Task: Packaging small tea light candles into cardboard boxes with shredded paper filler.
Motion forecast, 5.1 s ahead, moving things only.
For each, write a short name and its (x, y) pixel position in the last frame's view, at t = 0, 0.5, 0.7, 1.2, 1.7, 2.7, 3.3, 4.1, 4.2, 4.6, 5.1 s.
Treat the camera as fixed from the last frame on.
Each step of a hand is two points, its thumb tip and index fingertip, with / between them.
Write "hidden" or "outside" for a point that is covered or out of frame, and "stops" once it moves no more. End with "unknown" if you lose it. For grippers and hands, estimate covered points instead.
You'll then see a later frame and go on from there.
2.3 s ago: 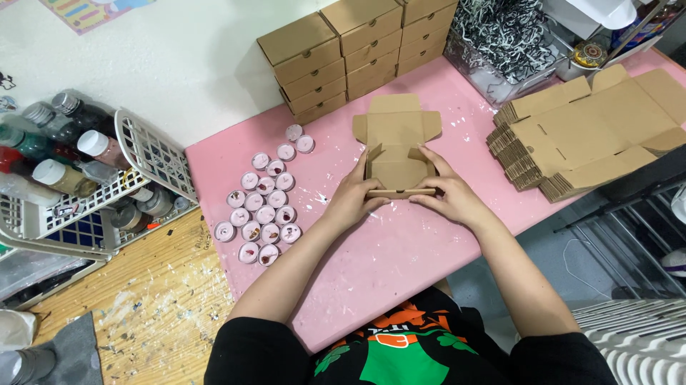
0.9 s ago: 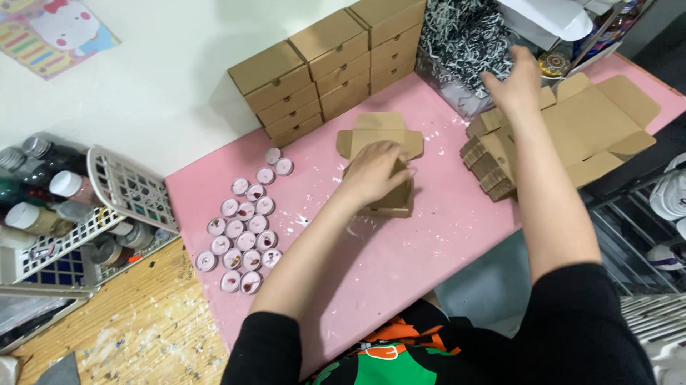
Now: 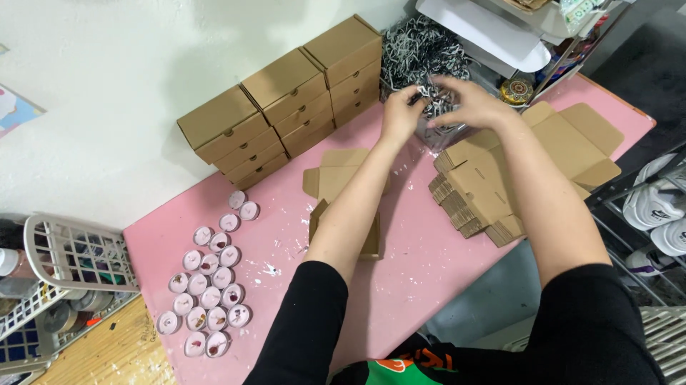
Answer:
small cardboard box: (345, 227) (345, 227) (345, 227) (345, 227) (352, 234) (344, 242) (315, 285) stops
bunch of black and white shredded paper: (433, 101) (368, 126) (334, 182) (319, 261) (339, 260) (339, 265) (289, 320) stops
small clear plastic bag: hidden hidden hidden hidden hidden (443, 117) (366, 132) (325, 191) (335, 196) (306, 237) (303, 228)
left hand: (425, 97)/(426, 89) (356, 112)/(363, 102) (335, 139)/(342, 130) (322, 234)/(333, 209) (361, 264)/(354, 237) (359, 257)/(354, 239) (338, 207)/(325, 179) (302, 213)/(268, 171) (322, 241)/(299, 185) (312, 213)/(313, 210) (316, 208)/(308, 209)
right hand: (434, 125)/(437, 70) (421, 109)/(419, 105) (391, 127)/(387, 121) (369, 220)/(356, 200) (413, 129)/(405, 121) (443, 115)/(449, 116) (375, 157)/(373, 148) (336, 212)/(346, 176) (339, 208)/(352, 174) (333, 220)/(331, 191) (328, 220)/(329, 207)

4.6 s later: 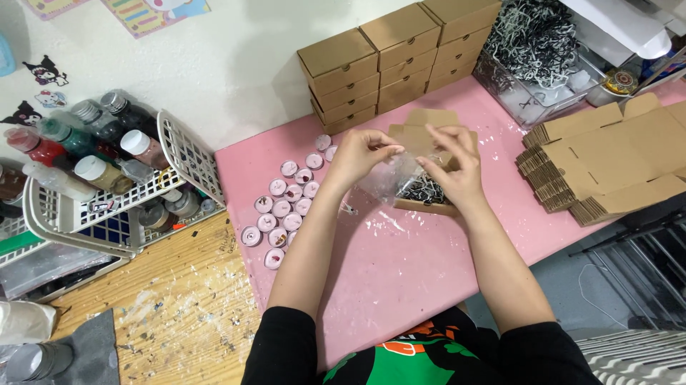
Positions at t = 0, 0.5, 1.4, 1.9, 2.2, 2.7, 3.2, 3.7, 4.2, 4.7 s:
small clear plastic bag: (388, 173) (383, 168) (396, 194) (402, 194) (390, 164) (331, 116) (334, 126) (373, 172) (396, 191) (411, 156)
pink tea light candle: (331, 153) (331, 153) (331, 153) (331, 153) (331, 153) (331, 153) (346, 144) (371, 134) (393, 179) (410, 155)
left hand: (400, 150)/(400, 149) (400, 150)/(391, 151) (406, 163)/(406, 150) (397, 165)/(394, 155) (376, 152)/(370, 152) (322, 123)/(313, 119) (321, 129)/(313, 125) (373, 168)/(366, 159) (386, 170)/(384, 162) (407, 140)/(398, 122)
right hand: (419, 160)/(428, 128) (417, 157)/(425, 141) (426, 162)/(421, 154) (416, 169)/(414, 151) (410, 192)/(409, 189) (366, 185)/(370, 162) (343, 161)/(350, 142) (385, 141)/(364, 116) (415, 156)/(391, 142) (427, 165)/(418, 153)

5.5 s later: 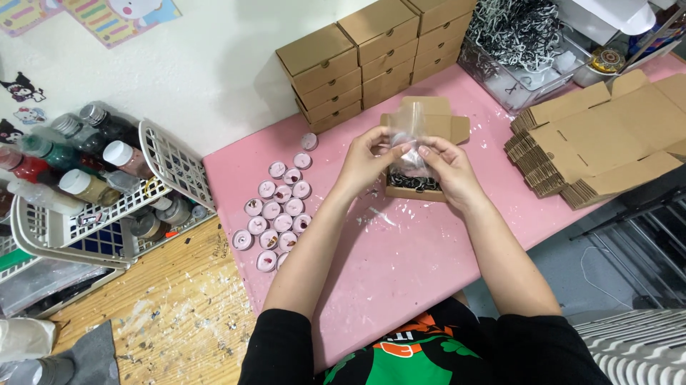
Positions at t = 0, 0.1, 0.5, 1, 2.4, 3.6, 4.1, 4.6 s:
small cardboard box: (419, 176) (419, 176) (419, 176) (419, 176) (428, 167) (411, 151) (413, 150) (415, 140)
small clear plastic bag: (409, 141) (412, 138) (415, 133) (427, 142) (424, 170) hidden hidden hidden
pink tea light candle: (411, 156) (411, 145) (412, 144) (437, 146) (429, 171) hidden hidden hidden
left hand: (406, 150)/(402, 137) (405, 147)/(402, 136) (401, 136)/(403, 132) (398, 145)/(388, 122) (416, 197)/(399, 138) (407, 173)/(373, 142) (400, 158)/(380, 133) (390, 150)/(382, 127)
right hand: (422, 150)/(415, 141) (427, 146)/(416, 142) (429, 147)/(424, 140) (454, 137)/(462, 116) (454, 143)/(453, 141) (428, 161)/(439, 130) (427, 158)/(434, 135) (438, 143)/(432, 126)

